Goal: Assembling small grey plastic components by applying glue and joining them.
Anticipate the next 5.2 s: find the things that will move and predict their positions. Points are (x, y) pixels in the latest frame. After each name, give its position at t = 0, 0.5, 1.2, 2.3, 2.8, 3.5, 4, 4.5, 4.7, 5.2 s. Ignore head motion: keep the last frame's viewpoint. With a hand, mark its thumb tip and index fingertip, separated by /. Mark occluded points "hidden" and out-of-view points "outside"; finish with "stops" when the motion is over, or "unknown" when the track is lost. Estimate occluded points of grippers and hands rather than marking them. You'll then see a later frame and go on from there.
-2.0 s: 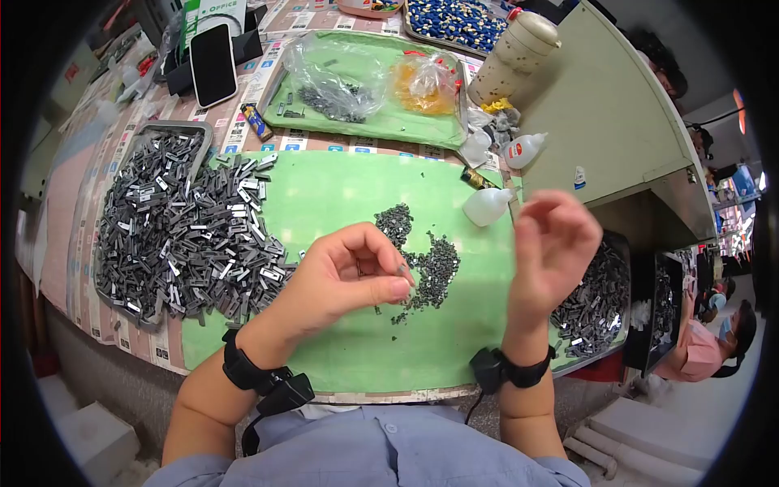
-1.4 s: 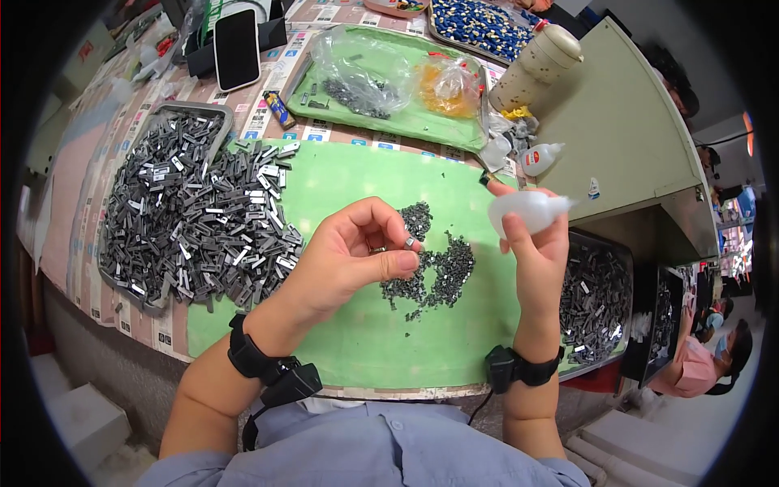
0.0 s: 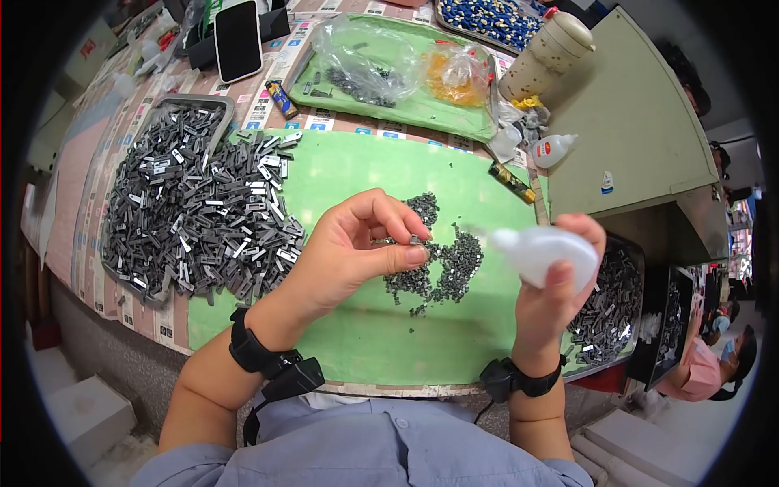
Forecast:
translucent white glue bottle: (548, 256) (514, 195) stops
grey rectangular plastic piece: (414, 241) (414, 224) (418, 229) (436, 245) (446, 263) (445, 274) (440, 280) (445, 280) (447, 274) (442, 269)
tiny grey plastic insert: hidden hidden hidden (463, 237) (468, 255) (452, 272) (445, 278) (449, 277) (451, 270) (448, 260)
left hand: (422, 258)/(402, 241) (416, 233)/(399, 221) (420, 238)/(405, 225) (435, 259)/(430, 248) (442, 275)/(435, 260) (436, 287)/(437, 271) (426, 287)/(428, 278) (441, 290)/(435, 275) (441, 281)/(436, 275) (431, 257)/(443, 269)
right hand: (558, 257)/(567, 217) (508, 198)/(539, 180) (464, 227)/(468, 219) (467, 245)/(494, 254) (474, 252)/(498, 268) (458, 275)/(487, 293) (448, 278)/(483, 279) (454, 275)/(491, 279) stops

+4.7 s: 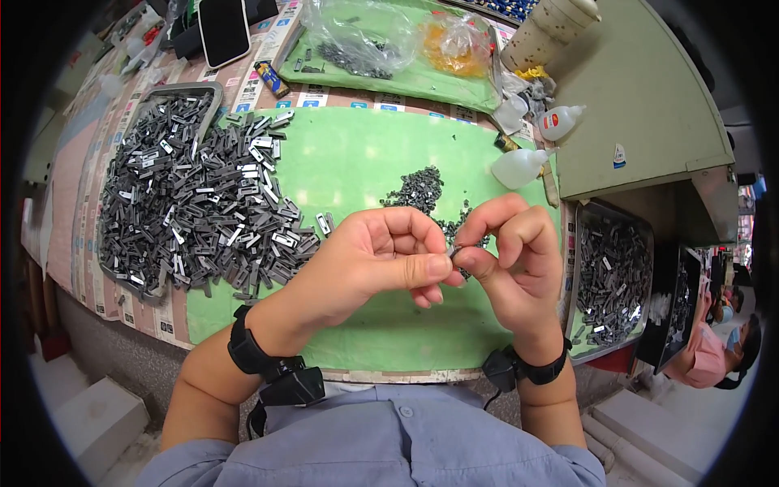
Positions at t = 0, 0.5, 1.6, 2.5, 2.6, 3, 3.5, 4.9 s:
tiny grey plastic insert: (455, 250) (452, 238) (448, 241) (445, 260) (445, 262) (442, 259) (451, 254) (450, 252)
left hand: (445, 262)/(439, 255) (432, 236)/(446, 249) (439, 258)/(438, 246) (441, 289)/(431, 248) (441, 292)/(430, 253) (440, 284)/(432, 253) (439, 274)/(439, 253) (442, 276)/(440, 242)
right hand: (458, 254)/(501, 257) (456, 249)/(495, 256) (462, 254)/(480, 268) (453, 268)/(486, 279) (453, 269)/(482, 282) (452, 269)/(476, 283) (455, 259)/(487, 269) (458, 269)/(491, 277)

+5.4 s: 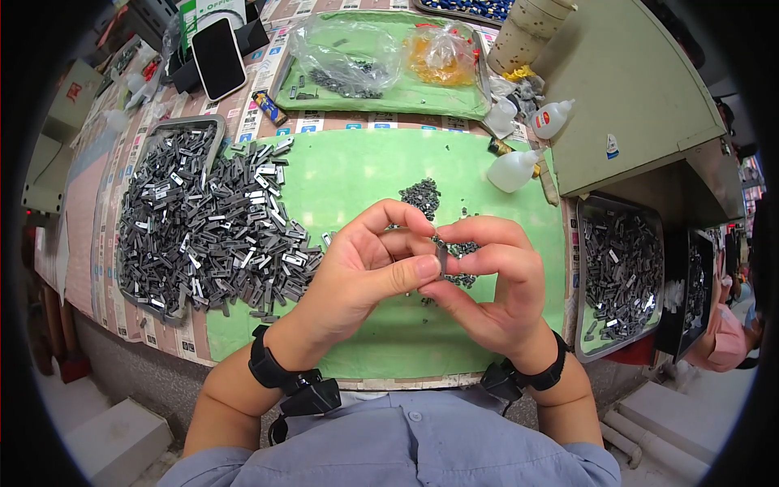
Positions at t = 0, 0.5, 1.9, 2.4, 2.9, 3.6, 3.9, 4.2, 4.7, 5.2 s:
translucent white glue bottle: (512, 170) (512, 170) (512, 170) (516, 169) (526, 169) (491, 243) (489, 243) (490, 244) (540, 232) (535, 238)
grey rectangular plastic piece: hidden hidden hidden (431, 232) (429, 227) (428, 227) (425, 231) (425, 227) (419, 220) (417, 221)
left hand: (428, 264)/(426, 227) (434, 254)/(435, 228) (357, 225)/(348, 222) (425, 244)/(426, 219) (425, 246)/(415, 223) (428, 242)/(412, 222) (430, 247)/(413, 222) (428, 244)/(416, 224) stops
right hand: (424, 287)/(464, 258) (428, 281)/(463, 255) (591, 192)/(610, 190) (504, 181)/(541, 147) (513, 178)/(530, 153) (472, 269)/(487, 213) (471, 270)/(484, 215) (476, 270)/(490, 211) (532, 240)/(556, 189) (526, 245)/(550, 196)

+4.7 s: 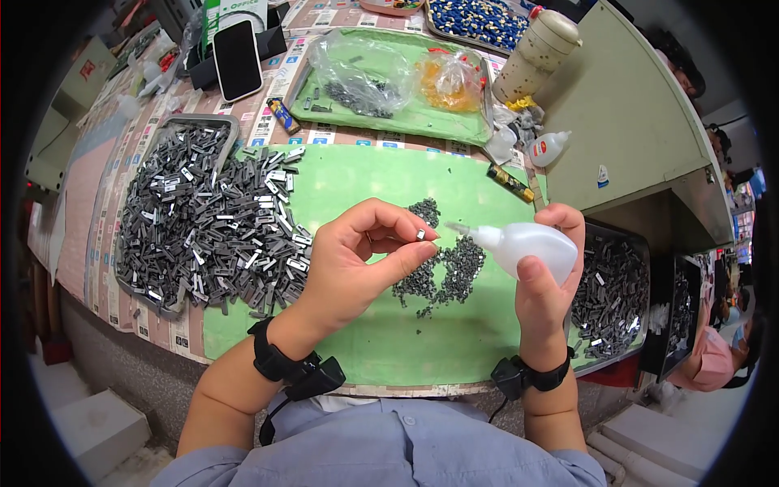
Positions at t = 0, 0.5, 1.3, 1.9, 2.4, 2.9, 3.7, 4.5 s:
translucent white glue bottle: (531, 251) (526, 256) (565, 224) (512, 197) stops
grey rectangular plastic piece: (421, 235) (420, 236) (423, 238) (413, 222) (414, 224) (417, 227) (418, 229) (434, 257)
left hand: (424, 252)/(413, 237) (425, 252)/(413, 237) (424, 253)/(414, 238) (412, 224)/(400, 220) (415, 230)/(403, 224) (424, 238)/(410, 229) (425, 238)/(411, 229) (442, 266)/(431, 260)
right hand: (523, 258)/(547, 213) (517, 262)/(542, 220) (565, 223)/(577, 200) (517, 194)/(553, 176) (471, 238)/(475, 230) (468, 232)/(476, 223) (458, 227)/(461, 218) (462, 237)/(488, 233)

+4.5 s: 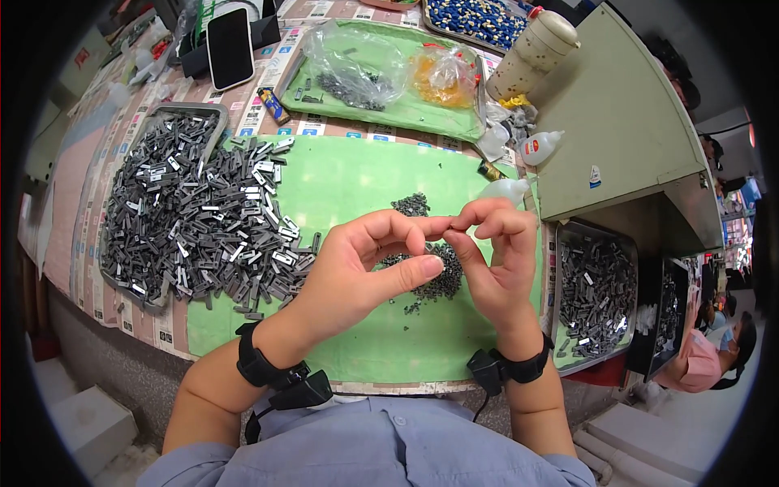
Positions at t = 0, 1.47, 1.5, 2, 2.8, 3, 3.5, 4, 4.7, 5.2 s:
grey rectangular plastic piece: (425, 253) (427, 262) (427, 262) (429, 267) (435, 258) (436, 258) (432, 263) (430, 270) (432, 266) (422, 276)
tiny grey plastic insert: (449, 228) (445, 233) (445, 233) (450, 230) (442, 258) (440, 258) (436, 262) (434, 270) (436, 267) (430, 271)
left hand: (433, 263)/(421, 256) (435, 278)/(423, 268) (435, 276)/(423, 267) (435, 282)/(424, 271) (428, 267)/(428, 253) (430, 268)/(428, 253) (424, 270)/(421, 260) (418, 275)/(422, 266) (418, 271)/(427, 258) (413, 278)/(420, 265)
right hand: (452, 233)/(480, 230) (458, 241)/(457, 236) (458, 241)/(457, 236) (459, 235)/(469, 233) (449, 264)/(482, 271) (449, 266)/(483, 272) (450, 265)/(475, 272) (449, 268)/(456, 258) (445, 275)/(457, 267) (441, 288)/(445, 280)

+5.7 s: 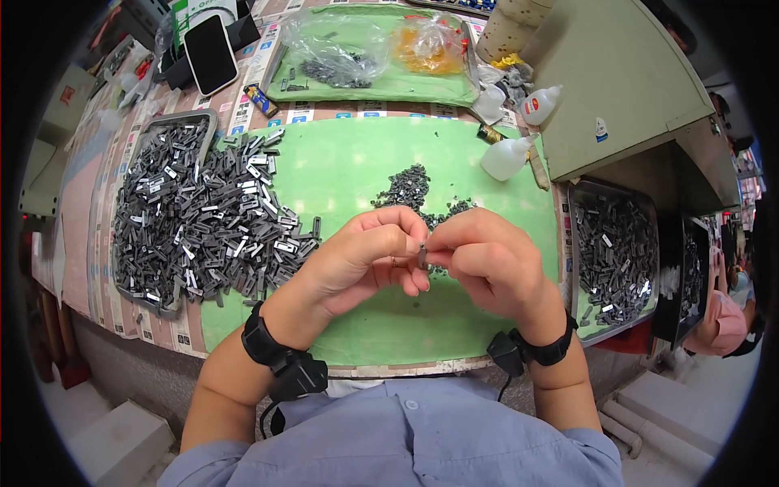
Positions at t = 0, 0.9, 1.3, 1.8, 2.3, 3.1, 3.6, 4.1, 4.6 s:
grey rectangular plastic piece: (422, 257) (425, 262) (428, 255) (430, 262) (436, 272) (433, 247) (605, 221) hidden hidden
left hand: (416, 239)/(421, 242) (417, 244)/(423, 250) (425, 262)/(423, 247) (418, 267)/(429, 254) (421, 275)/(430, 263) (429, 253)/(427, 238) (384, 208)/(385, 181) (298, 376)/(301, 364) (282, 372)/(278, 361)
right hand: (443, 265)/(451, 260) (444, 274)/(449, 275) (437, 263)/(462, 262) (437, 270)/(461, 269) (439, 270)/(461, 278) (440, 258)/(455, 245) (597, 234)/(619, 228) (585, 340)/(589, 336) (683, 388)/(687, 374)

